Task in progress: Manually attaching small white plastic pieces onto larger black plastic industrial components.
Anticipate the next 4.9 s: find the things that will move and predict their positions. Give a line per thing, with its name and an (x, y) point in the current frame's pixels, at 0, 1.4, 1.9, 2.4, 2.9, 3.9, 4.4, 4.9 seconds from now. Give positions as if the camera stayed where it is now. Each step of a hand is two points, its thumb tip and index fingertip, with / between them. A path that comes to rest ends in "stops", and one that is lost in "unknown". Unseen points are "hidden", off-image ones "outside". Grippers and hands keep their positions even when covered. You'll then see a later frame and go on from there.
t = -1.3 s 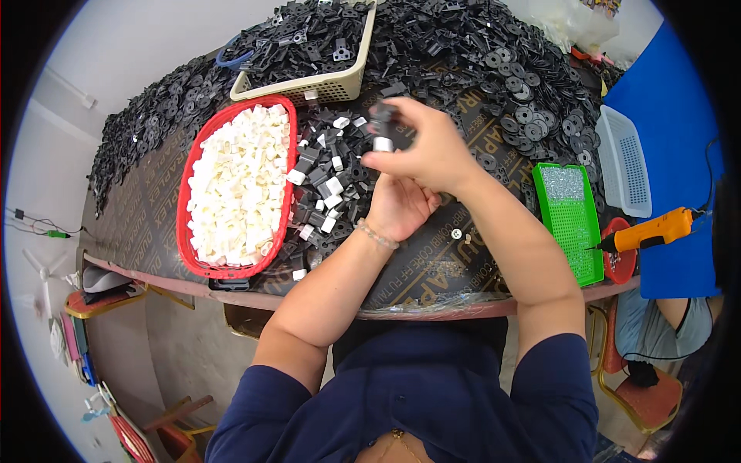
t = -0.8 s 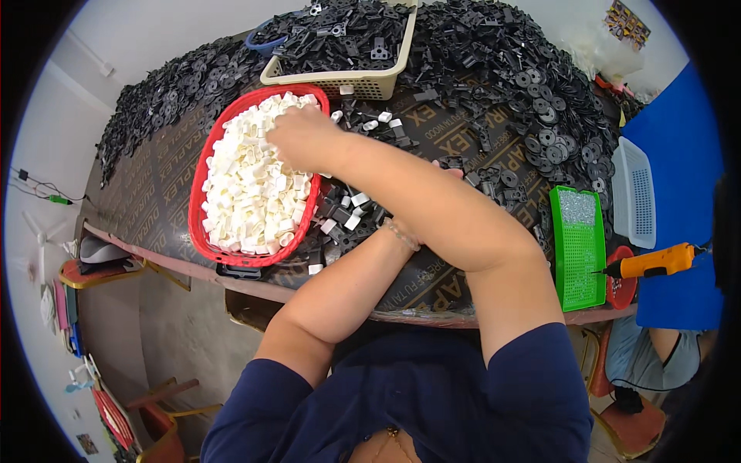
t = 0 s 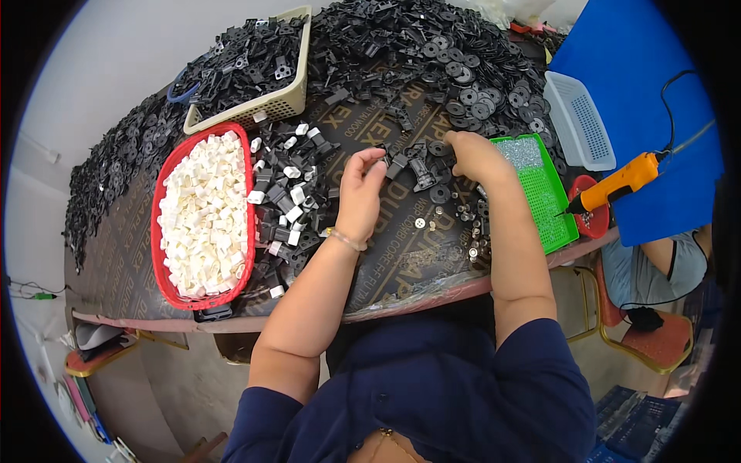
black plastic bracket: (397, 166) (385, 161) (389, 157) (384, 159) (385, 145) (357, 151) (358, 153) (359, 140)
small white plastic cap: hidden hidden hidden hidden hidden (387, 155) (382, 161) (359, 159)
left hand: (382, 164)/(384, 154) (369, 163)/(369, 153) (387, 170)/(387, 152) (384, 169)/(385, 162) (375, 157)/(376, 153) (361, 158)/(346, 142) (365, 163)/(345, 143) (350, 157)/(375, 144)
right hand: (458, 161)/(450, 146) (404, 162)/(400, 128) (398, 166)/(393, 131) (395, 155)/(395, 150) (245, 197)/(243, 192) (382, 156)/(378, 151) (376, 168)/(380, 158) (345, 176)/(350, 126)

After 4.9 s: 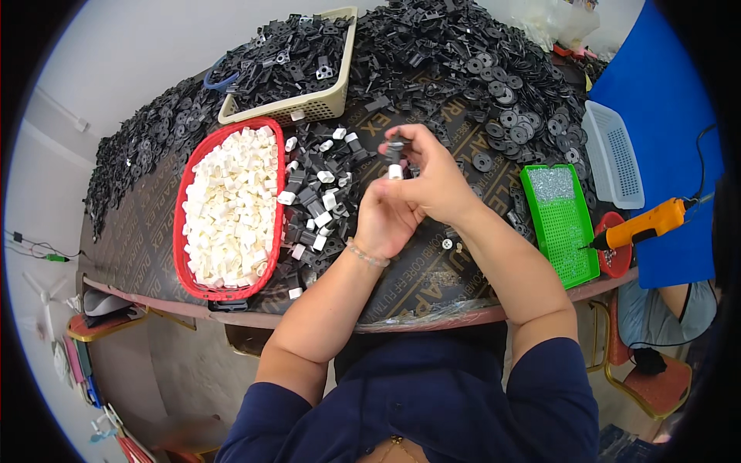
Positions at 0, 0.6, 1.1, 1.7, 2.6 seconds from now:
black plastic bracket: hidden (417, 175) (417, 175) (440, 203) (415, 188)
black plastic disc: (483, 161) (476, 154) (470, 148) (484, 161) hidden
left hand: (385, 168)/(411, 158) (372, 169)/(390, 158) (416, 186)/(409, 157) (432, 215)/(442, 185) (419, 185)/(409, 173)
right hand: (379, 188)/(388, 136) (388, 126)/(393, 122) (468, 159)/(462, 139) (500, 161)/(501, 151) (342, 74)/(337, 66)

